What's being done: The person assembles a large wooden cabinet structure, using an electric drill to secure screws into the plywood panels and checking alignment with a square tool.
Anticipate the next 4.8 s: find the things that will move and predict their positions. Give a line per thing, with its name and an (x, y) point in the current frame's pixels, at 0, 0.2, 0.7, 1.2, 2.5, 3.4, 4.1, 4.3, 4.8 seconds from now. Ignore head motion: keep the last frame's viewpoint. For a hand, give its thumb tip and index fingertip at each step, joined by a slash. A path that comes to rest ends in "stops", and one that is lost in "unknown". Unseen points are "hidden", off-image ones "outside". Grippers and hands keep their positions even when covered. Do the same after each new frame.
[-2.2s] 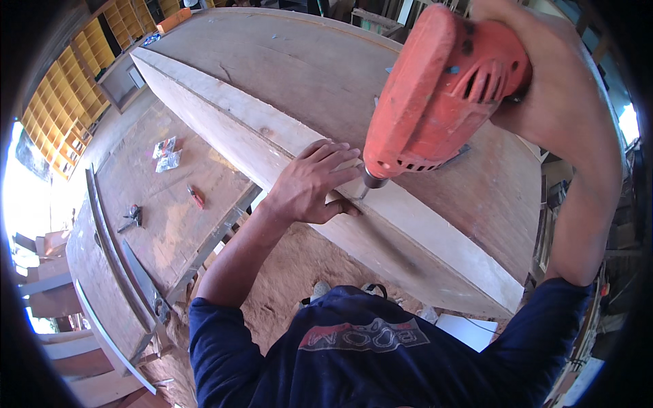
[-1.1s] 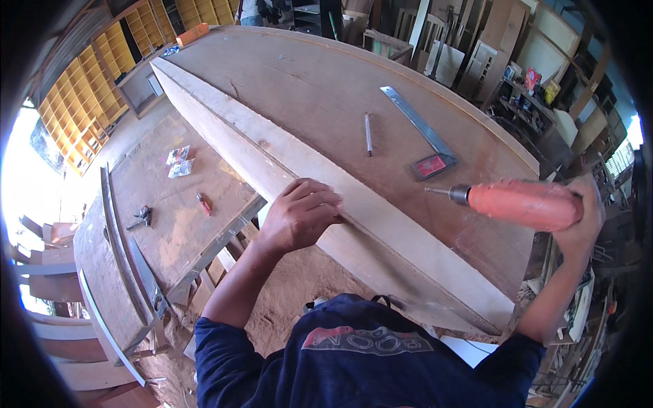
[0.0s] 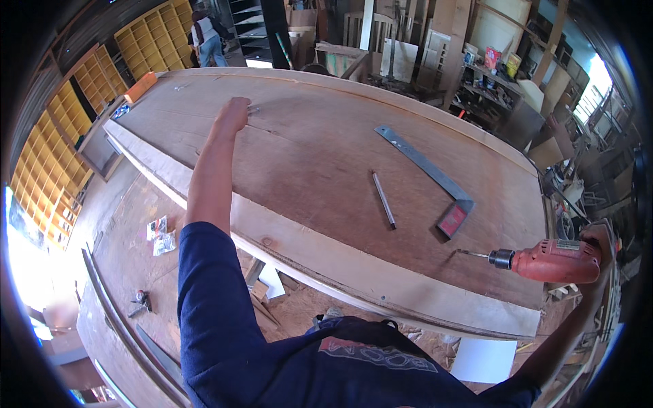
red corded electric drill: (551, 262) (551, 267) (551, 269) (548, 268) (582, 313) (550, 344) outside (532, 384) (545, 361)
left hand: (242, 112)/(248, 102) (244, 110)/(247, 103) (259, 107)/(257, 105) (359, 185)/(357, 180) (494, 287)/(495, 278) (556, 366)/(566, 344) outside/(514, 404) (529, 398)/(533, 376) (534, 377)/(546, 355)
right hand: (577, 252)/(588, 239) (575, 257)/(588, 246) (575, 257)/(587, 248) (573, 256)/(585, 247) (581, 324)/(594, 318) (548, 321)/(551, 311) (511, 348)/(516, 354) (497, 346)/(495, 350) (565, 346)/(563, 322)

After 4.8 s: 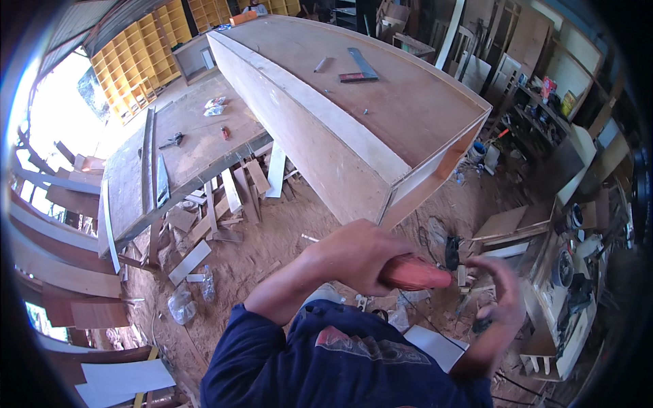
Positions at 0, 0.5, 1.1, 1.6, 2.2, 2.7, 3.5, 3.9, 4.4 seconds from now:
red corded electric drill: (413, 273) (463, 214) (490, 219) (449, 174) (406, 114) (389, 78) (366, 41) (371, 42) (380, 42)
left hand: (388, 290)/(416, 257) (383, 141)/(400, 122) (333, 95)/(333, 94) (337, 107)/(337, 104) (340, 117)/(338, 112) (342, 114)/(343, 110) (320, 36)/(367, 63) (327, 36)/(371, 70) (335, 30)/(372, 69)
right hand: (473, 309)/(477, 261) (442, 250)/(468, 227) (472, 262)/(517, 246) (449, 194)/(517, 147) (417, 100)/(449, 65) (408, 68)/(402, 42) (401, 58)/(381, 20) (408, 56)/(386, 20) (425, 63)/(395, 13)

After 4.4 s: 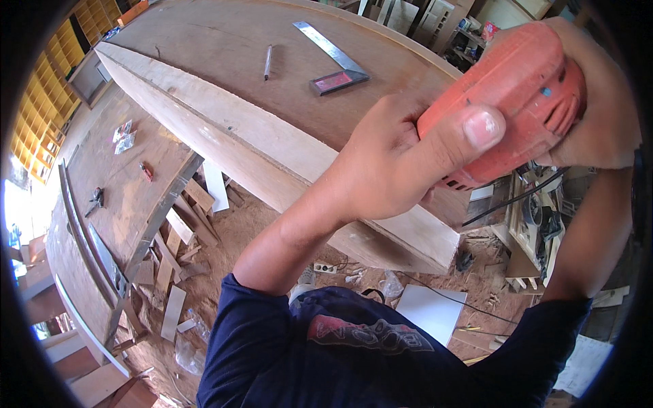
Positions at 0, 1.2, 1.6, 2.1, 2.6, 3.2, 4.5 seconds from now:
red corded electric drill: (500, 107) (511, 128) (498, 163) (494, 169) (494, 166) (542, 188) (546, 194)
left hand: (499, 117)/(470, 150) (501, 164)/(473, 146) (359, 230)/(361, 155) (355, 226)/(356, 163) (355, 228)/(356, 161) (385, 153)/(392, 131) (368, 168)/(368, 156)
right hand: (540, 155)/(506, 34) (506, 161)/(498, 111) (518, 170)/(511, 124) (513, 166)/(511, 121) (532, 166)/(528, 111) (577, 229)/(571, 141) (579, 240)/(581, 159)

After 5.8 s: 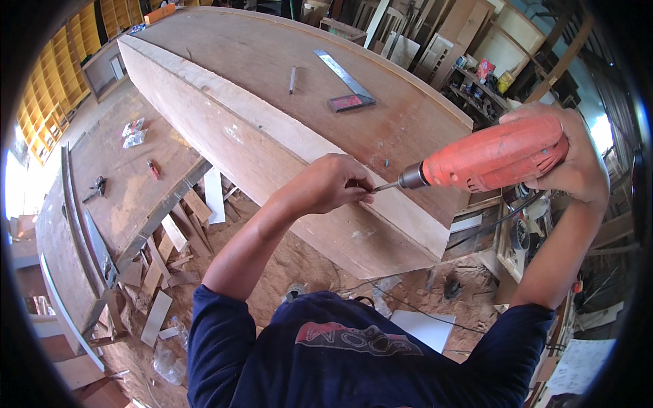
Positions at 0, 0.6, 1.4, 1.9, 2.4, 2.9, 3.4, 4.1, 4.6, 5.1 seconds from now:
red corded electric drill: (492, 154) (482, 137) (473, 117) (474, 119) (476, 119) (474, 123) (470, 132) (494, 161) (545, 234) (503, 288)
small dark screw: (370, 191) (372, 194) (381, 189) (380, 194) (365, 200) (363, 200) (362, 201) (365, 200) (365, 200) hidden
small dark screw: (387, 162) (387, 162) (387, 162) (387, 162) (387, 162) (387, 162) (387, 162) (387, 162) (383, 161) (419, 198)
left hand: (370, 200)/(368, 190) (368, 201)/(372, 189) (370, 197)/(378, 186) (369, 202)/(379, 192) (359, 207)/(378, 180) (355, 215)/(372, 178) (356, 217)/(373, 179) (366, 179)/(375, 161) (378, 162)/(376, 157) (392, 208)/(395, 202)
right hand: (540, 191)/(520, 121) (536, 169)/(508, 98) (529, 139)/(497, 62) (531, 142)/(502, 70) (523, 145)/(499, 75) (523, 149)/(498, 72) (515, 157)/(492, 87) (538, 189)/(521, 126) (565, 268)/(569, 214) (505, 310)/(521, 283)

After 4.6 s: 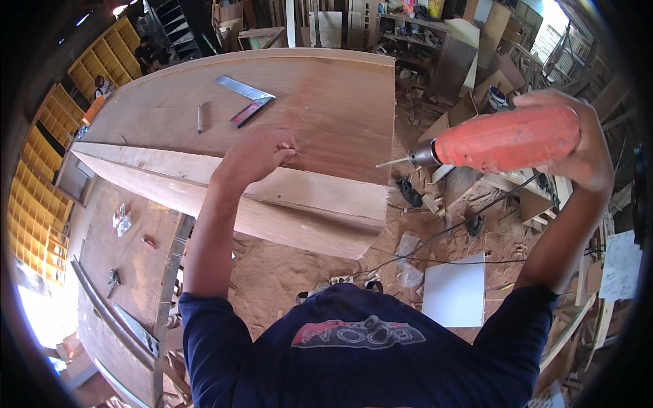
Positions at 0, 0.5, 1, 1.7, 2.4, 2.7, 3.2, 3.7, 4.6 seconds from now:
red corded electric drill: (502, 140) (497, 217) (496, 212) (501, 202) (471, 132) (458, 113) (458, 120) (482, 126) (481, 117)
small dark screw: (293, 150) (334, 169) (388, 195) (373, 196) hidden hidden hidden hidden hidden
left hand: (290, 153)/(288, 148) (311, 192)/(310, 185) (376, 199)/(376, 188) (360, 199)/(364, 184) (351, 188)/(350, 182) (344, 179)/(343, 174) (329, 176)/(328, 170) (320, 176)/(319, 170) (309, 185)/(315, 179)
right hand: (549, 171)/(524, 100) (508, 241)/(517, 202) (509, 235)/(515, 191) (522, 226)/(525, 175) (512, 156)/(489, 79) (498, 138)/(479, 85) (509, 125)/(491, 107) (519, 133)/(500, 117) (517, 128)/(501, 118)

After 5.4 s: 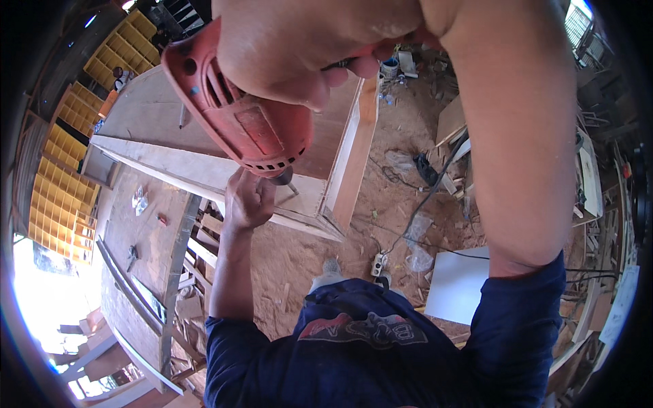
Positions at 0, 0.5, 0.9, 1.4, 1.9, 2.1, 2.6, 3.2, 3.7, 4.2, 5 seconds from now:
red corded electric drill: (250, 110) (303, 70) (403, 58) (391, 72) (362, 76) (365, 69) (344, 66) (239, 82) (307, 70) (301, 77) (508, 198)
small dark screw: hidden hidden hidden (342, 176) (348, 178) (349, 176) (349, 176) (300, 190) (308, 190) (309, 190) (308, 184)
left hand: (266, 175)/(271, 164) (277, 165)/(277, 163) (298, 186)/(295, 174) (308, 198)/(304, 184) (309, 197)/(306, 184) (310, 196)/(307, 184) (311, 197)/(306, 186) (278, 211)/(290, 177) (286, 217)/(292, 176) (286, 215)/(289, 178) (244, 203)/(215, 189)
right hand: (377, 84)/(361, 81) (402, 85)/(368, 55) (483, 81)/outside (489, 102)/outside (450, 98)/outside (449, 95)/outside (422, 78)/outside (290, 94)/(258, 47) (400, 57)/outside (388, 72)/(287, 4) (508, 233)/(521, 209)

